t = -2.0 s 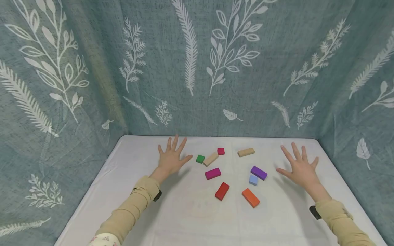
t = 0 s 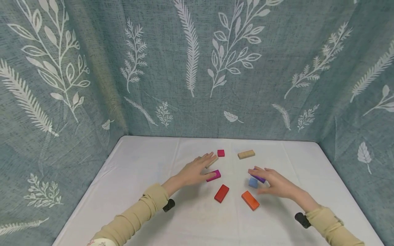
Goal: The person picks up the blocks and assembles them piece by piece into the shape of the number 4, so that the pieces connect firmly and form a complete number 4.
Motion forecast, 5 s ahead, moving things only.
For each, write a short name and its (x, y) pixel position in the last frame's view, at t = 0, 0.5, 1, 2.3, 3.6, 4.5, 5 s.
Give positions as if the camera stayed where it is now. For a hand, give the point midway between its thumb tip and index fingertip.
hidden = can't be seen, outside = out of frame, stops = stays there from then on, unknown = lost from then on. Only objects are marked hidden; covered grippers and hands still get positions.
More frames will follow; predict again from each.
long red block: (222, 193) (222, 193) (222, 193) (222, 194) (227, 195) (233, 189) (234, 188)
left hand: (208, 163) (212, 176) (215, 189) (212, 192) (217, 193) (224, 187) (225, 186)
right hand: (243, 180) (240, 190) (239, 197) (240, 199) (241, 197) stops

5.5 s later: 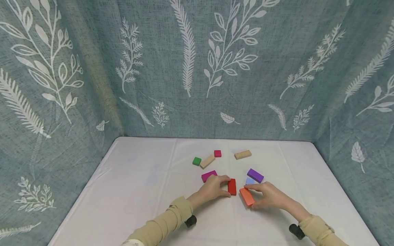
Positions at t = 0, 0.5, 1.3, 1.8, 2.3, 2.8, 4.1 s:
long orange block: (247, 197) (244, 197) (238, 199) (238, 201) (237, 203) (235, 202) (232, 204)
right hand: (238, 194) (236, 194) (230, 197) (230, 199) (228, 201) (228, 202) (229, 195)

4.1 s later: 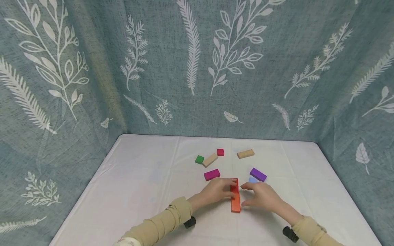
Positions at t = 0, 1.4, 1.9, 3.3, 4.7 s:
light blue square block: (253, 180) (253, 180) (251, 182) (248, 183) (239, 171)
right hand: (232, 194) (246, 181) (245, 182) (242, 182) (233, 170)

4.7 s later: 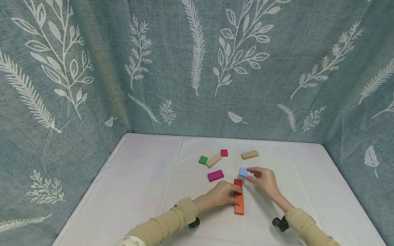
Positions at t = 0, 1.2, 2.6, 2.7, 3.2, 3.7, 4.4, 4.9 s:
right hand: (237, 172) (232, 173) (232, 175) (231, 175) (233, 173) (236, 173) (245, 169) (252, 168)

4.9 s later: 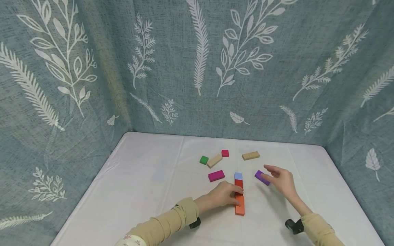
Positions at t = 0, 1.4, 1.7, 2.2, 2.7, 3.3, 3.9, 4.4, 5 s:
right hand: (253, 168) (262, 176) (261, 178) (260, 178) (259, 179) (259, 179) (260, 178) (259, 177) (259, 173)

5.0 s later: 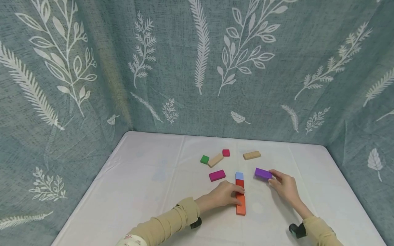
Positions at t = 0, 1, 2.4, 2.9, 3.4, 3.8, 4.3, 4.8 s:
long purple block: (263, 174) (261, 170) (255, 172) (254, 172) (253, 173) (252, 175) stops
right hand: (260, 173) (258, 169) (251, 169) (250, 170) (250, 171) (249, 172) stops

